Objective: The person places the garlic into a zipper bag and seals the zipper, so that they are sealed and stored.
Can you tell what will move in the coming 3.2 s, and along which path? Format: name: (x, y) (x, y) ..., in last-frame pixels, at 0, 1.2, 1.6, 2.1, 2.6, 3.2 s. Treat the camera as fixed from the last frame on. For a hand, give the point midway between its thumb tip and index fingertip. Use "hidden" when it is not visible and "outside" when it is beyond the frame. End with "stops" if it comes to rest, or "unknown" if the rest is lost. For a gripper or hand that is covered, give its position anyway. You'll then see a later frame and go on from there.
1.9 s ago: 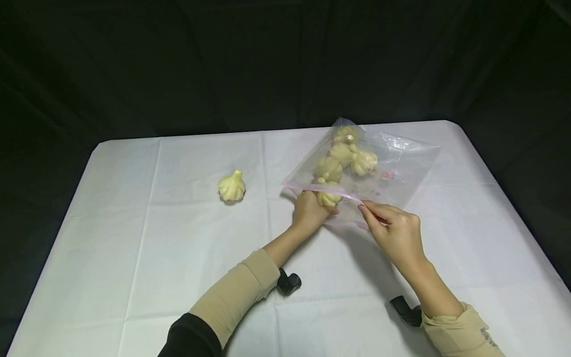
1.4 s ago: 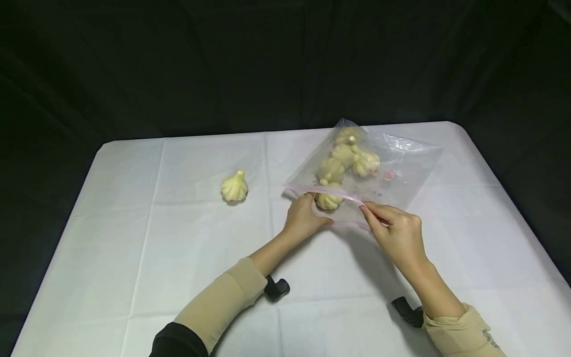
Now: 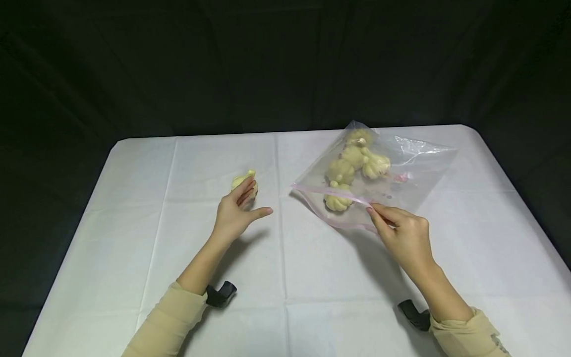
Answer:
garlic bulb: (244, 185) (244, 185) (244, 185) (246, 188) (269, 200) (303, 219)

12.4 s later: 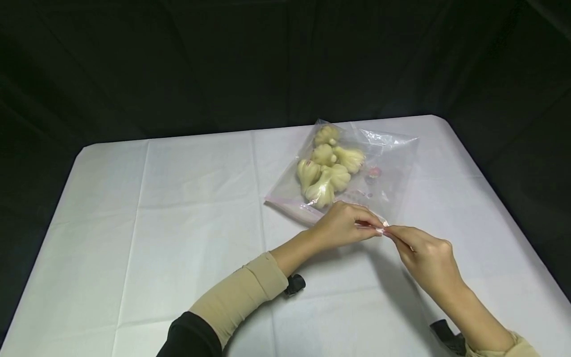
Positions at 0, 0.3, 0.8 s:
left hand: (386, 228) (385, 227) (369, 224)

